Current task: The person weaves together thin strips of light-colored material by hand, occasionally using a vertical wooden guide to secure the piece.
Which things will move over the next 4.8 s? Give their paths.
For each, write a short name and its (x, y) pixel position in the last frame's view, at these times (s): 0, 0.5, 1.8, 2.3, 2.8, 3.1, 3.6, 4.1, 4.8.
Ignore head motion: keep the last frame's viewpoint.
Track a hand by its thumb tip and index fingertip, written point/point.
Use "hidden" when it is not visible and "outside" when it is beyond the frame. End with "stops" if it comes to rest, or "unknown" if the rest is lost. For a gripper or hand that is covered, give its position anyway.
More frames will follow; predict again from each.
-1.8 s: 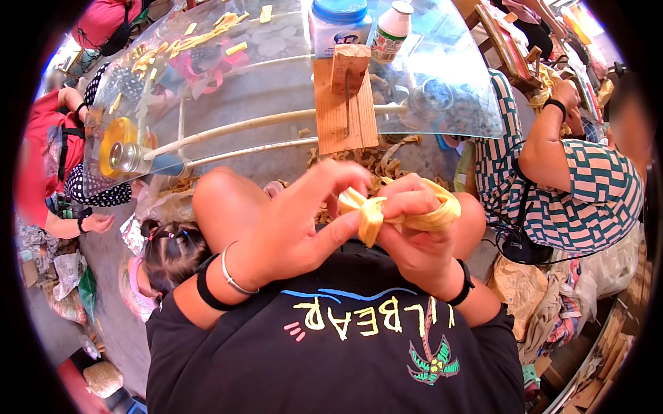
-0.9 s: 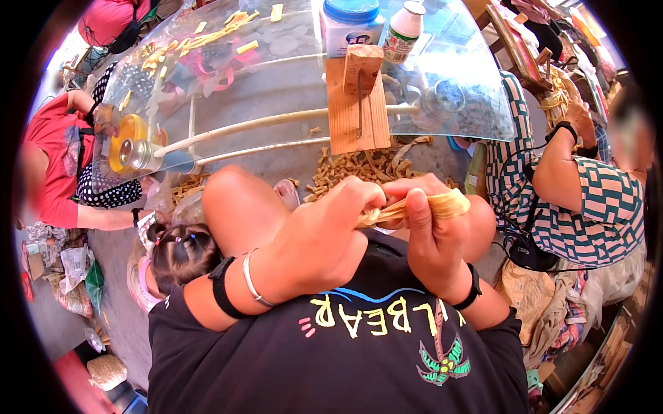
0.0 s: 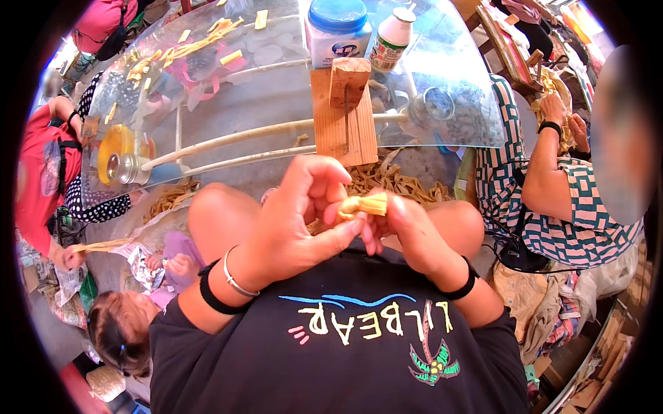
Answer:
long pale yellow strip: (366, 205) (348, 144) (425, 252) (370, 213) (325, 274) (334, 234) (376, 230) (382, 237) (398, 267)
left hand: (355, 228)/(343, 181) (323, 154)/(316, 145) (363, 282)/(377, 252) (346, 221)/(350, 202) (346, 206)/(344, 217) (314, 194)/(315, 215) (354, 243)/(354, 224) (328, 251)/(334, 225) (348, 259)/(344, 230)
right hand: (382, 201)/(366, 226) (365, 144)/(367, 134) (470, 175)/(467, 217) (396, 219)/(399, 232) (329, 287)/(352, 300) (362, 247)/(369, 259) (349, 242)/(355, 267) (352, 254)/(338, 248) (354, 261)/(362, 254)

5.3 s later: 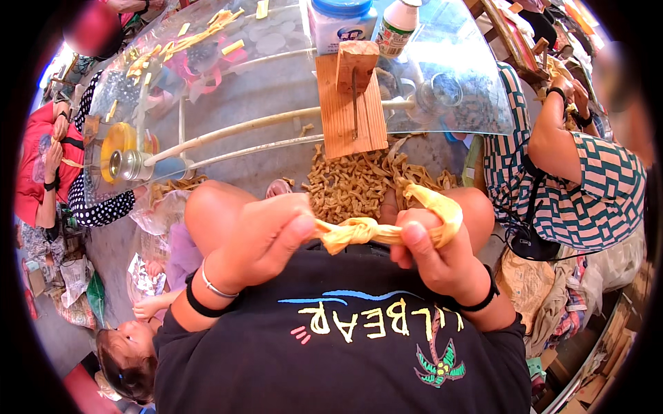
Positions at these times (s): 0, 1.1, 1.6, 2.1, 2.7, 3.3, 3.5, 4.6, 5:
long pale yellow strip: (394, 233) (360, 209) (352, 232) (369, 171) (364, 110) (388, 161) (397, 159) (414, 184) (406, 197)
left hand: (307, 217)/(301, 237) (342, 214)/(365, 184) (350, 251)/(367, 236) (354, 191)/(342, 150) (337, 115)/(329, 111) (359, 174)/(363, 151) (385, 184)/(385, 137) (379, 217)/(374, 211) (358, 226)/(369, 184)
right hand: (403, 226)/(401, 256) (373, 210)/(380, 245) (363, 241)/(380, 257) (355, 227)/(356, 182) (375, 111)/(379, 105) (359, 191)/(360, 163) (362, 194)/(358, 174) (378, 196)/(370, 205) (379, 211)/(371, 197)

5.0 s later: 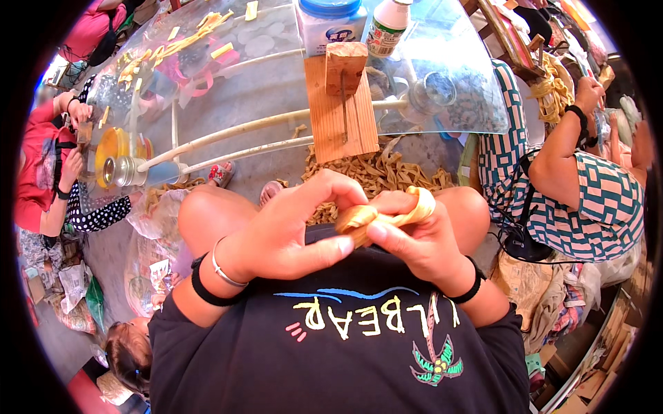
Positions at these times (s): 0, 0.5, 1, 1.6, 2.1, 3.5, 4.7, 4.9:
long pale yellow strip: (394, 217) (403, 232) (382, 220) (369, 227) (356, 208) (313, 150) (384, 235) (404, 226)
left hand: (346, 245)/(357, 204) (352, 237)/(357, 225) (337, 248)/(339, 202) (352, 239)/(346, 226) (306, 228)/(292, 223) (306, 171)/(299, 163) (361, 259)/(359, 230) (368, 271)/(362, 261)
right hand: (366, 232)/(358, 217) (363, 226)/(368, 207) (399, 200)/(367, 198) (434, 164)/(422, 211) (441, 150)/(434, 191) (352, 180)/(362, 151) (377, 238)/(367, 258) (372, 242)/(364, 244)

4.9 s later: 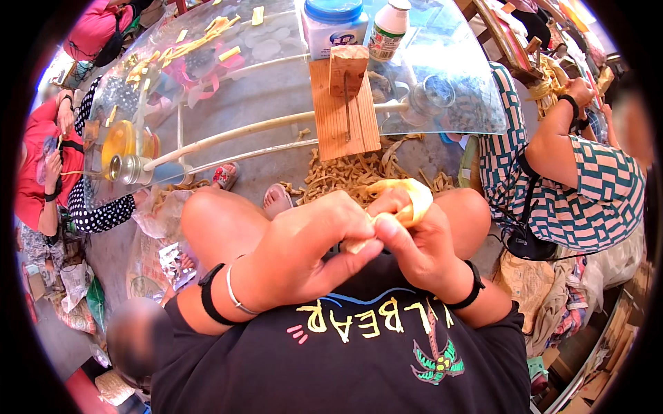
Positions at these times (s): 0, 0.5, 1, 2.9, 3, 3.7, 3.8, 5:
long pale yellow strip: (406, 205) (404, 223) (410, 225) (353, 202) (354, 204) (351, 146) (350, 122) (369, 177)
left hand: (373, 249)/(366, 238) (350, 233)/(360, 197) (369, 228)/(355, 231) (341, 228)/(345, 163) (343, 231)/(350, 165) (329, 152)/(323, 145) (329, 127)/(322, 126) (312, 155)/(320, 141)
right hand: (376, 221)/(368, 226) (367, 236)/(374, 220) (373, 217)/(376, 198) (371, 201)/(375, 215) (366, 203)/(371, 217) (366, 142)/(366, 138) (369, 117)/(371, 115) (432, 186)/(425, 180)

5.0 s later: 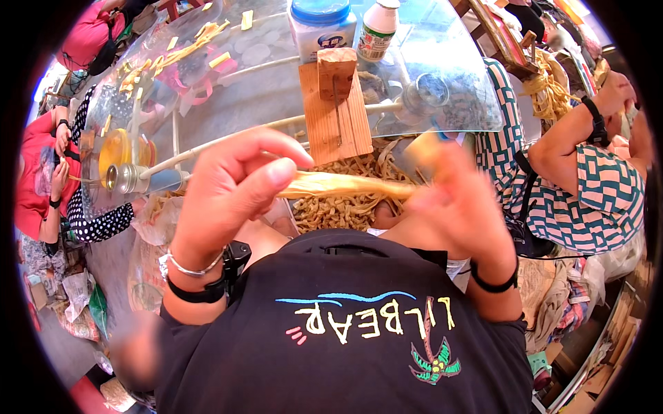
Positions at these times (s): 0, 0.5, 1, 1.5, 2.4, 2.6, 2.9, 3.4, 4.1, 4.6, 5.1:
long pale yellow strip: (357, 186) (386, 224) (417, 213) (422, 207) (414, 208) (413, 201) (407, 206) (370, 194) (349, 151) (350, 124) (354, 171)
left hand: (296, 168)/(306, 151) (377, 241)/(369, 216) (363, 232)/(368, 207) (384, 226)/(376, 197) (363, 250)/(350, 221) (368, 233)/(380, 200) (363, 236)/(372, 209) (328, 212)/(321, 201) (326, 163)/(315, 154) (328, 126)/(309, 128) (341, 190)/(333, 172)
right hand: (423, 193)/(417, 186) (386, 216)/(362, 240) (388, 235)/(380, 218) (391, 207)/(398, 194) (408, 205)/(390, 189) (398, 198)/(381, 193) (384, 211)/(387, 228) (414, 170)/(401, 202) (362, 143)/(365, 133) (351, 121)/(355, 110) (336, 203)/(337, 175)

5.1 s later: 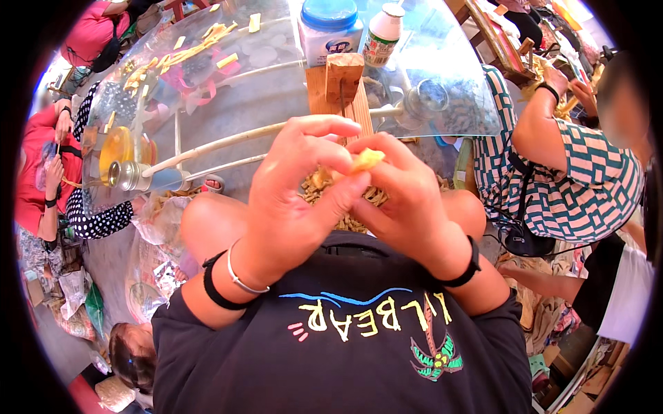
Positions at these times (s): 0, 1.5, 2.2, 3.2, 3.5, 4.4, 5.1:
long pale yellow strip: (363, 161) (417, 219) (414, 207) (371, 194) (352, 200) (348, 116) (391, 184)
left hand: (350, 178)/(344, 160) (369, 240)/(370, 218) (367, 204)/(363, 187) (340, 218)/(359, 199) (336, 225)/(338, 207) (329, 126)/(322, 119) (362, 174)/(361, 143)
right hand: (344, 193)/(345, 165) (388, 229)/(378, 227) (380, 201)/(385, 188) (422, 156)/(413, 190) (399, 147)/(396, 185) (362, 116)/(370, 103) (468, 128)/(428, 100)

